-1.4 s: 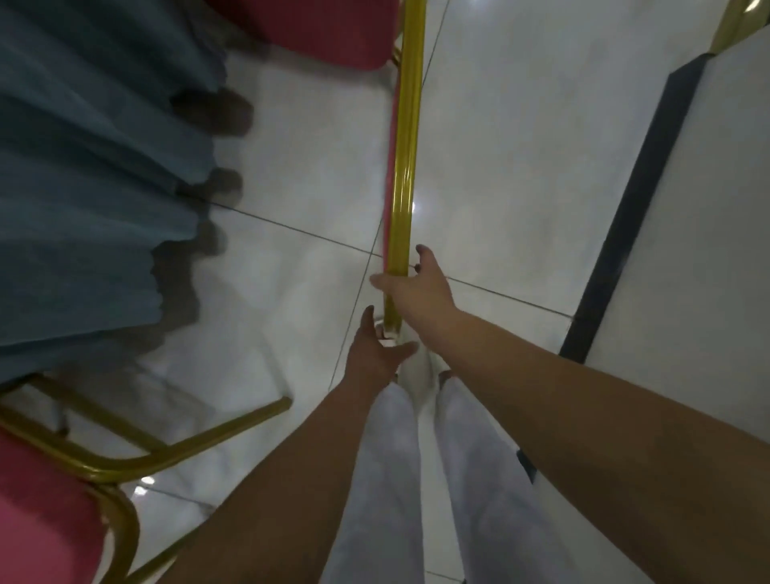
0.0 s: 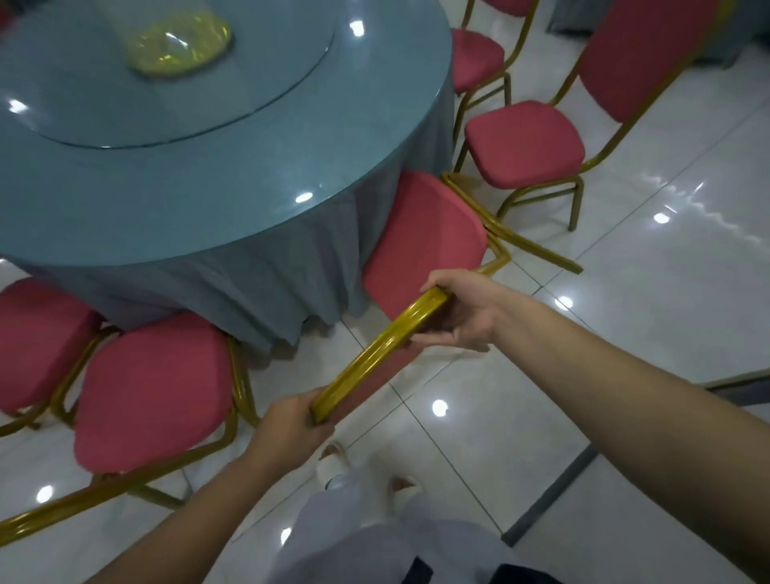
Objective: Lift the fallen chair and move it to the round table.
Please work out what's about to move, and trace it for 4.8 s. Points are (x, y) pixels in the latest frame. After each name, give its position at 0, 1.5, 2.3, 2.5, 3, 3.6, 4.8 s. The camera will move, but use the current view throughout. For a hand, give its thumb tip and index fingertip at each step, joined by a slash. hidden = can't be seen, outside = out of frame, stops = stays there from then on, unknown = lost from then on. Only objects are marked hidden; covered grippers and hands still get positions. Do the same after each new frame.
red chair with gold frame: (415, 277) (175, 411) hidden hidden hidden hidden hidden
left hand: (333, 424)/(334, 420) outside outside outside outside unknown
right hand: (415, 296)/(424, 301) outside outside outside outside outside outside

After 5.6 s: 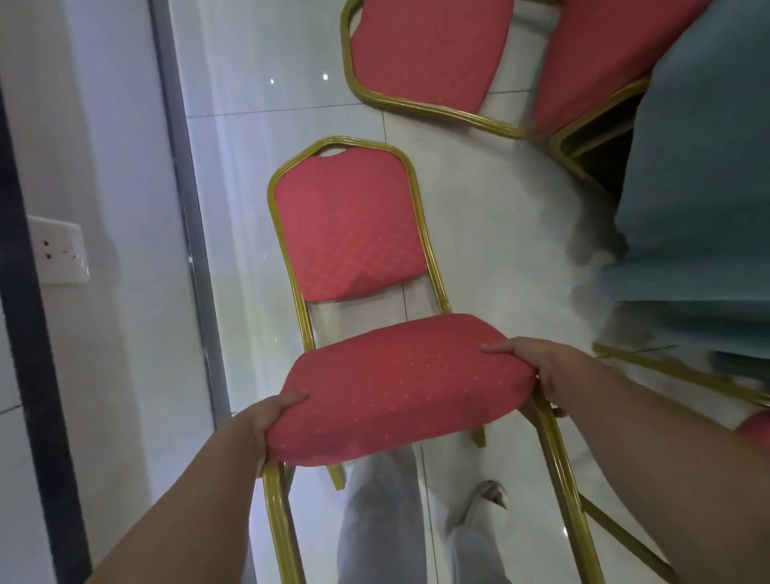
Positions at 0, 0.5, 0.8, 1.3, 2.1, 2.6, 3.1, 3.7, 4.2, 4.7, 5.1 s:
red chair with gold frame: (391, 361) (386, 286) (407, 221) (422, 270) (431, 288) (431, 288) hidden hidden hidden hidden hidden
left hand: (318, 394)/(309, 417) (281, 327)/(276, 343) (286, 316)/(284, 324) (399, 502)/(346, 447) outside outside outside outside outside outside outside
right hand: (476, 355)/(496, 368) (510, 285)/(516, 292) (589, 280)/(572, 280) (593, 518)/(616, 463) outside outside outside outside outside outside outside

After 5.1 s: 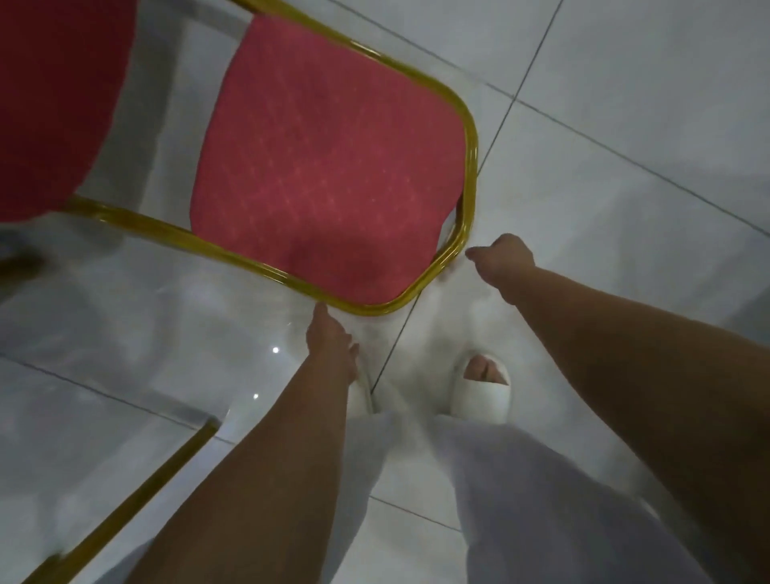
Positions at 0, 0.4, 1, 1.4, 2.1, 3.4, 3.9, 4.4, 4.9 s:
red chair with gold frame: (265, 144) (279, 161) outside hidden outside stops
left hand: (326, 300)/(337, 318) (327, 297)/(346, 305) unknown
right hand: (467, 248)/(487, 253) (456, 244)/(462, 239) unknown

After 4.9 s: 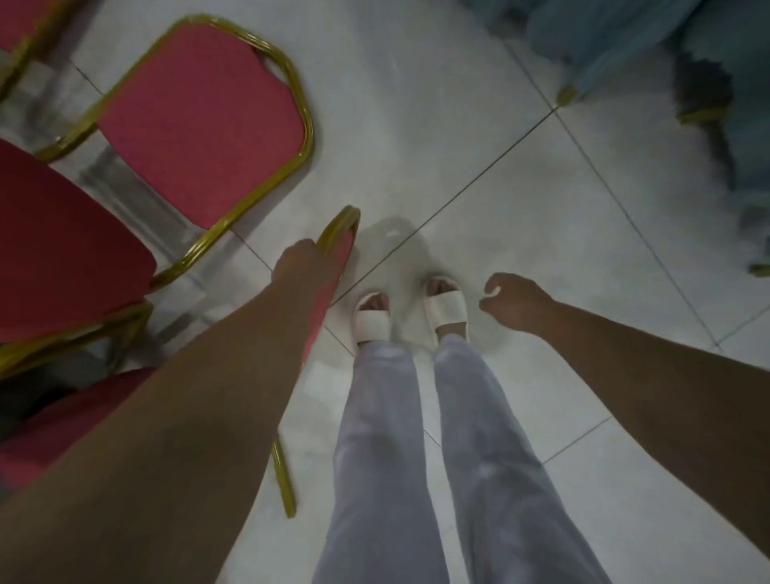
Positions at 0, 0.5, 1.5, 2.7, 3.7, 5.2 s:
red chair with gold frame: (315, 313) (145, 476) outside outside stops
left hand: (336, 252)/(321, 269) (306, 377)/(310, 366) outside outside outside outside
right hand: (479, 303)/(487, 296) (471, 321)/(476, 291) unknown

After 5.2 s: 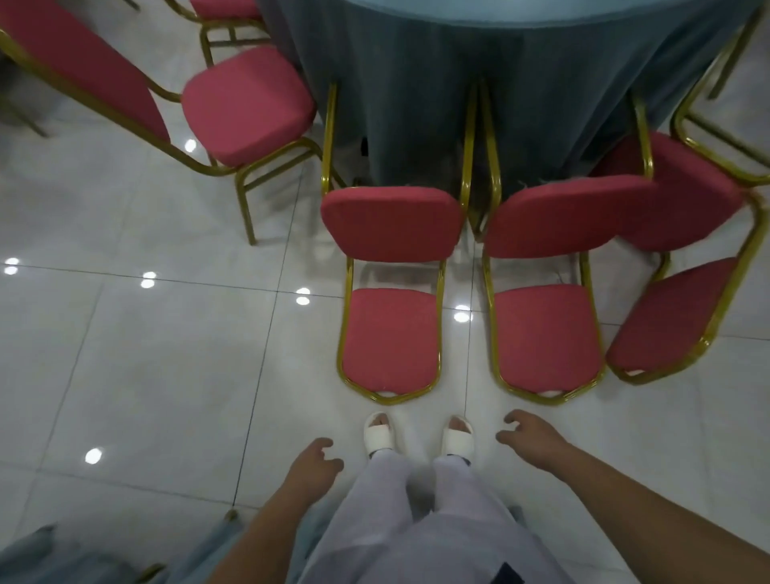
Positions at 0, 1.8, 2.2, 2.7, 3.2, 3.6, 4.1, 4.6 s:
red chair with gold frame: (392, 265) (396, 266) (399, 244) (382, 221) (366, 227) stops
left hand: (340, 466)/(332, 445) (336, 357)/(336, 367) (305, 341)/(303, 356) (241, 226)/(219, 207) (322, 321)/(324, 318) (473, 343)/(477, 348) (594, 338)/(581, 343) (615, 364)/(604, 370)
right hand: (497, 434)/(505, 421) (432, 346)/(438, 361) (447, 337)/(454, 356) (438, 260)/(429, 288) (524, 300)/(516, 310) (762, 417)/(729, 434) outside outside

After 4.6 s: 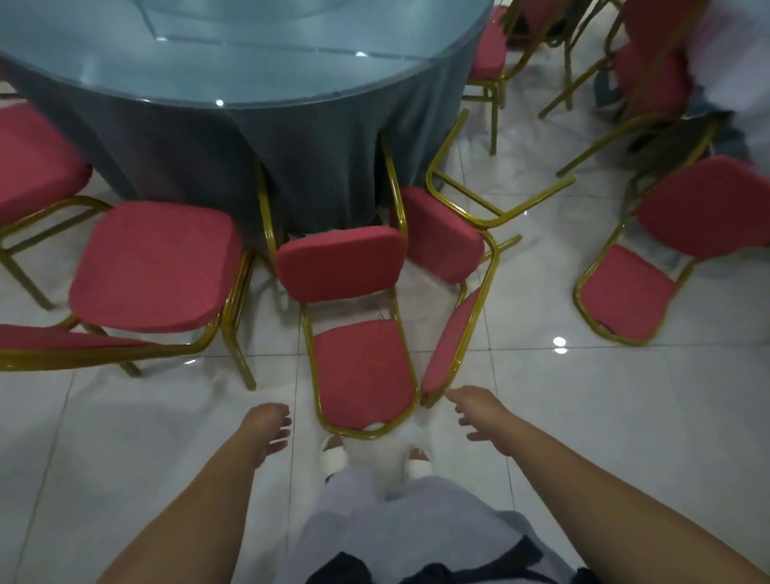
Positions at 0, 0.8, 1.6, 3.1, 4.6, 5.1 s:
red chair with gold frame: (351, 303) (351, 303) (356, 335) (357, 302) stops
red chair with gold frame: (457, 265) (457, 265) (457, 265) (457, 265) (457, 265) (474, 259)
left hand: (290, 410)/(291, 415) (365, 448)/(358, 448) (335, 405)/(329, 409) (433, 468)/(419, 469) (531, 372)/(494, 368) (471, 386)/(466, 383)
right hand: (445, 387)/(449, 395) (425, 372)/(432, 375) (399, 367)/(411, 375) (556, 375)/(552, 371) (557, 311)/(545, 302) (487, 329)/(482, 333)

